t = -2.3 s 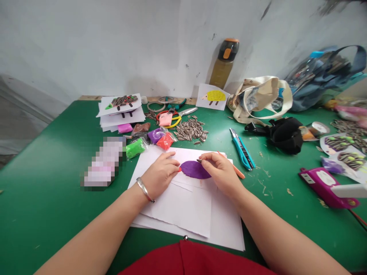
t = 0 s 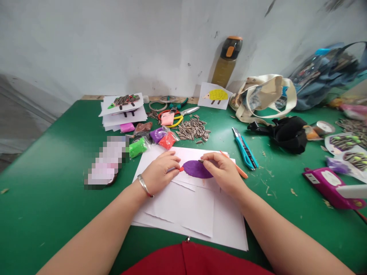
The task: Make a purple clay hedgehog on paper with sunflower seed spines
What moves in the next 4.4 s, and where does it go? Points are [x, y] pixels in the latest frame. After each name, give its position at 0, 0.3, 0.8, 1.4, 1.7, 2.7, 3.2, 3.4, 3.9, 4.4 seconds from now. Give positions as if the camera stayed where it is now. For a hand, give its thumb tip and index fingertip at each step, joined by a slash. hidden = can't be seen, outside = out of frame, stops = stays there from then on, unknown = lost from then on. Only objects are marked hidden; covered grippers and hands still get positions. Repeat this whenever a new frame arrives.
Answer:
sunflower seed: [201, 160] [201, 161] [200, 161] [193, 162] stops
left hand: [180, 169]/[181, 172] [181, 169]/[181, 173] [176, 162]/[179, 163] [181, 165]/[181, 163] [184, 166]/[182, 161] [183, 165]/[184, 158] [180, 162]/[184, 159] stops
right hand: [204, 161]/[201, 160] [204, 161]/[201, 160] [205, 164]/[201, 164] [199, 164]/[195, 165] [200, 163]/[196, 164] [199, 164]/[196, 166] stops

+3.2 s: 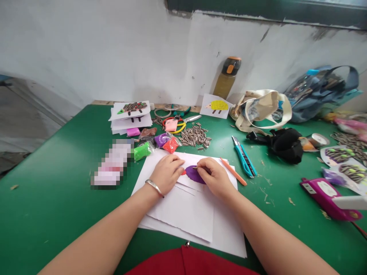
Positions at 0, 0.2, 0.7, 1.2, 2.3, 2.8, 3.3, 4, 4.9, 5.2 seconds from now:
sunflower seed: [196, 167] [195, 167] [195, 167] [195, 168] [195, 170] [195, 170] [191, 176] [185, 173] [193, 172] [190, 175]
left hand: [182, 167]/[186, 164] [182, 166]/[186, 164] [181, 166]/[185, 164] [180, 167]/[185, 165] [176, 177]/[183, 173] [176, 181]/[183, 173] stops
right hand: [201, 168]/[199, 172] [201, 168]/[198, 172] [201, 169]/[199, 172] [200, 169]/[199, 173] [201, 171]/[198, 174] [201, 171]/[198, 174] [195, 174]/[192, 180] [189, 174]/[186, 178] [197, 171]/[194, 178] [195, 175]/[192, 180]

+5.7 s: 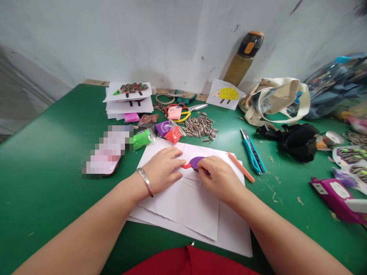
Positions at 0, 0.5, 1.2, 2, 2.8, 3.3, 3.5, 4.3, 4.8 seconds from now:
right hand: [202, 168]/[200, 175] [200, 166]/[197, 172] [200, 166]/[197, 172] [200, 166]/[197, 172] [197, 163]/[191, 168] [198, 164]/[191, 170] [195, 165]/[189, 169] [194, 165]/[189, 169] [189, 167]/[187, 170]

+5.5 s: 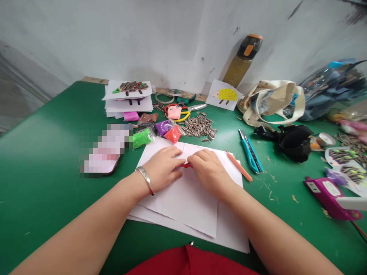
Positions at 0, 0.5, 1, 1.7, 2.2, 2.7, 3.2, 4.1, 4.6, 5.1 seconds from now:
sunflower seed: hidden [207, 162] hidden hidden [207, 163] [204, 166] [205, 165] [203, 168] [206, 167] [211, 164]
left hand: [180, 172]/[185, 168] [181, 171]/[186, 166] [184, 172]/[189, 165] [184, 178]/[190, 169] [182, 170]/[183, 168] [188, 166]/[189, 165] [191, 178]/[194, 161] stops
right hand: [193, 163]/[190, 167] [215, 163]/[205, 159] [209, 171]/[197, 169] [211, 169]/[197, 160] [214, 164]/[206, 166] [210, 166]/[206, 172] [212, 166]/[206, 170] [208, 169]/[206, 175] [210, 167]/[208, 175] [217, 165]/[214, 173]

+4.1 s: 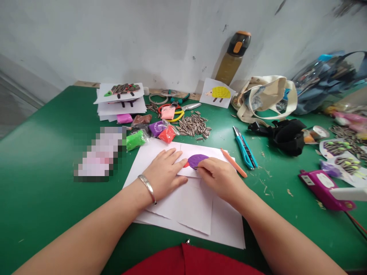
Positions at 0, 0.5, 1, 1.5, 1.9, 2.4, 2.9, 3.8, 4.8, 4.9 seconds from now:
sunflower seed: [197, 167] [200, 166] [205, 163] [214, 158] [208, 157] [207, 156] [207, 155] [203, 153] stops
small plastic bag of black clay: [139, 128] [139, 128] [139, 128] [139, 128] [139, 128] [139, 128] [139, 128] [139, 128] [148, 128] [149, 129]
left hand: [185, 178]/[188, 161] [186, 177]/[188, 161] [186, 177]/[188, 161] [185, 174]/[188, 162] [181, 174]/[182, 166] [180, 174]/[180, 166] [180, 174]/[180, 166] [182, 170]/[180, 163] [147, 130]/[149, 125] [146, 127]/[147, 121]
right hand: [202, 168]/[200, 174] [204, 166]/[203, 173] [211, 164]/[208, 172] [219, 159]/[214, 159] [213, 158]/[209, 158] [212, 157]/[207, 156] [210, 157]/[206, 157] [206, 154]/[203, 154] stops

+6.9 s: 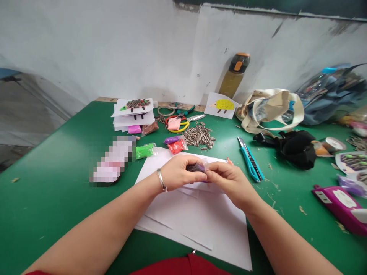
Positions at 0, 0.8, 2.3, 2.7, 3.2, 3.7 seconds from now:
small plastic bag of black clay: [197, 169] [201, 173] [198, 172] [196, 175] stops
left hand: [210, 178]/[207, 178] [208, 183]/[208, 181] [204, 180]/[212, 160] [204, 183]/[216, 163] [209, 181]/[214, 166] [212, 178]/[212, 166]
right hand: [206, 172]/[205, 178] [211, 172]/[215, 183] [211, 172]/[206, 169] [206, 178]/[199, 174] [206, 177]/[201, 182] [203, 181]/[200, 185]

